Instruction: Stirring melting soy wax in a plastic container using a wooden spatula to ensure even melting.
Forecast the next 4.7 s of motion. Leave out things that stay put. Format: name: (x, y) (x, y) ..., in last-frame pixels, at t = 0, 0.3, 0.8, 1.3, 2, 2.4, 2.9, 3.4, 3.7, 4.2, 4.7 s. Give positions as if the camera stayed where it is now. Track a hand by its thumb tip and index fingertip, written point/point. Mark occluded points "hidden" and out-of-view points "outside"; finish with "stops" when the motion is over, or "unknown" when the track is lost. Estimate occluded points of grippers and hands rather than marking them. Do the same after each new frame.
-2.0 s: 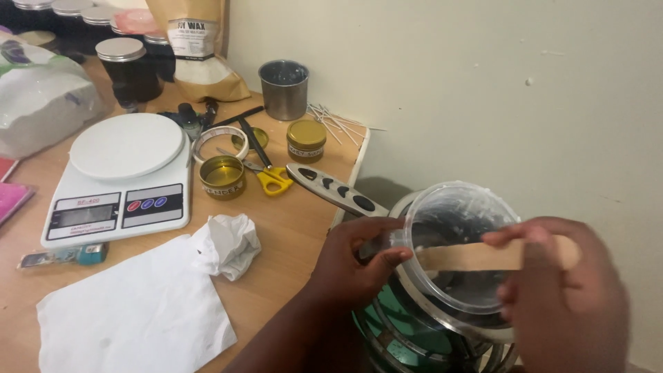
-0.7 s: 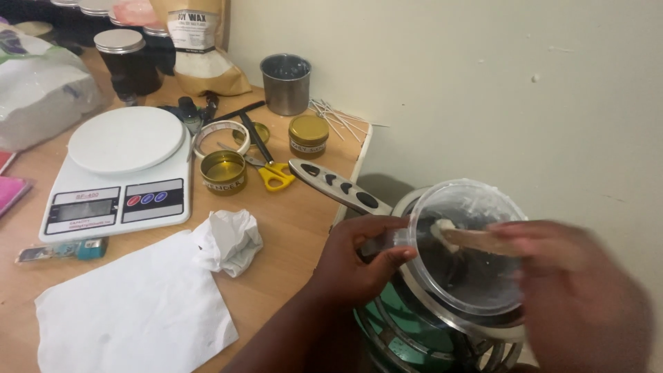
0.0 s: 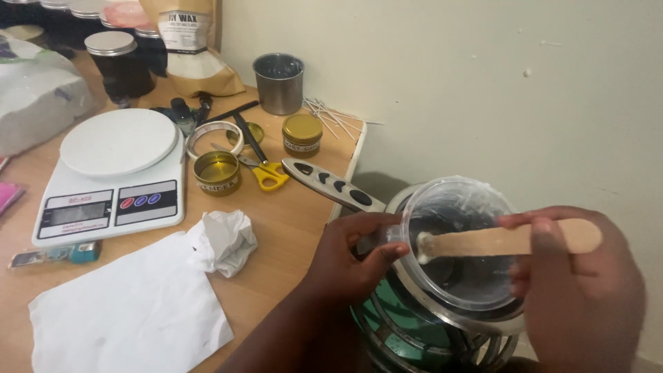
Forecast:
flat wooden spatula: (510, 241) (502, 250) (541, 249) (514, 241) (494, 238) (519, 234) (494, 232) (487, 256) (493, 240) (531, 249) (508, 229)
right hand: (550, 223)/(515, 231) (536, 219)/(516, 232) (589, 222)/(547, 233) (544, 220)/(517, 230) (526, 229)/(499, 231) (583, 249)/(540, 234) (503, 212)/(510, 233) (508, 225)/(494, 250) (508, 217)/(501, 240) (572, 227)/(544, 234) (550, 212)/(526, 216)

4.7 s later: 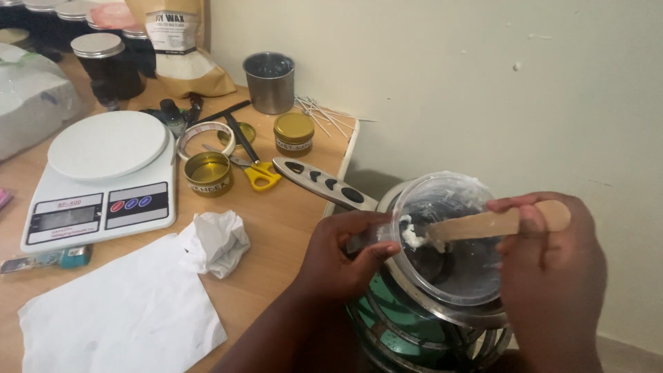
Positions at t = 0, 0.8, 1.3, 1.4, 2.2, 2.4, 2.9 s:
flat wooden spatula: (497, 223) (503, 239) (467, 244) (477, 248) (474, 220) (471, 238) (519, 245)
right hand: (537, 204)/(514, 209) (541, 218)/(511, 228) (496, 213)/(470, 224) (502, 217)/(475, 233) (512, 201)/(478, 214) (503, 209)/(474, 219) (534, 220)/(535, 217)

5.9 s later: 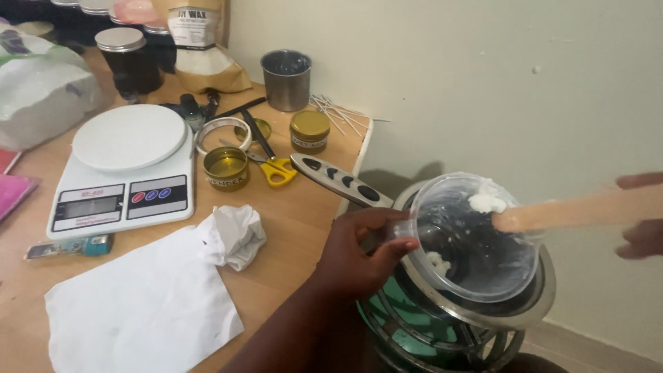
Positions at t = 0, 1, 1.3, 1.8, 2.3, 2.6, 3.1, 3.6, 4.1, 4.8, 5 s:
flat wooden spatula: (585, 210) (548, 185) (499, 172) (501, 188) (541, 192) (549, 236) (487, 183) (510, 167) (551, 207) (595, 170) hidden
left hand: (418, 242)/(417, 218) (417, 243)/(418, 218) (418, 243)/(422, 226) (415, 244)/(422, 224) (417, 245)/(422, 226) (421, 249)/(419, 219) (416, 247)/(423, 235) (415, 246)/(422, 229) (418, 244)/(418, 227) (417, 243)/(421, 235) (419, 242)/(422, 233)
right hand: (647, 225)/(617, 187) (593, 152)/(558, 172) (511, 151)/(505, 173) (517, 156)/(494, 183) (560, 151)/(532, 188) (577, 201)/(581, 228) (506, 154)/(489, 170) (534, 131)/(517, 154) (643, 150)/(617, 165) outside/(652, 127) unknown

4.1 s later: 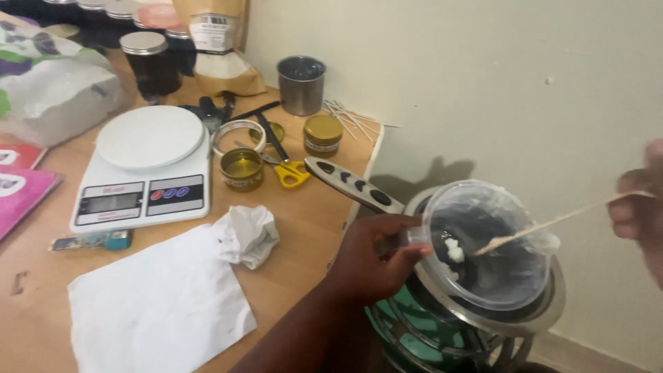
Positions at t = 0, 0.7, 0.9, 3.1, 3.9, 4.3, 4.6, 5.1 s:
flat wooden spatula: (565, 217) (610, 181) hidden (584, 182) (501, 251) (514, 240) (500, 251) (515, 234)
right hand: (660, 162)/(633, 176) outside unknown

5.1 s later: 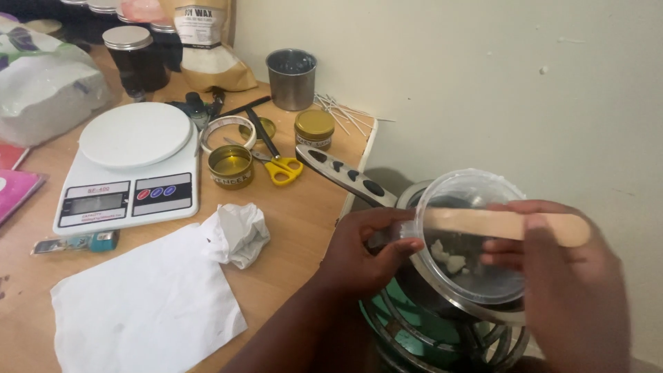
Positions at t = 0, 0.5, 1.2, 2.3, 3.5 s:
flat wooden spatula: (506, 225) (551, 256) (515, 230) (498, 241) (506, 255)
right hand: (535, 214)/(500, 218) (601, 231)/(595, 228) (520, 221)/(512, 220) (510, 242)/(483, 229) (521, 239)/(497, 253)

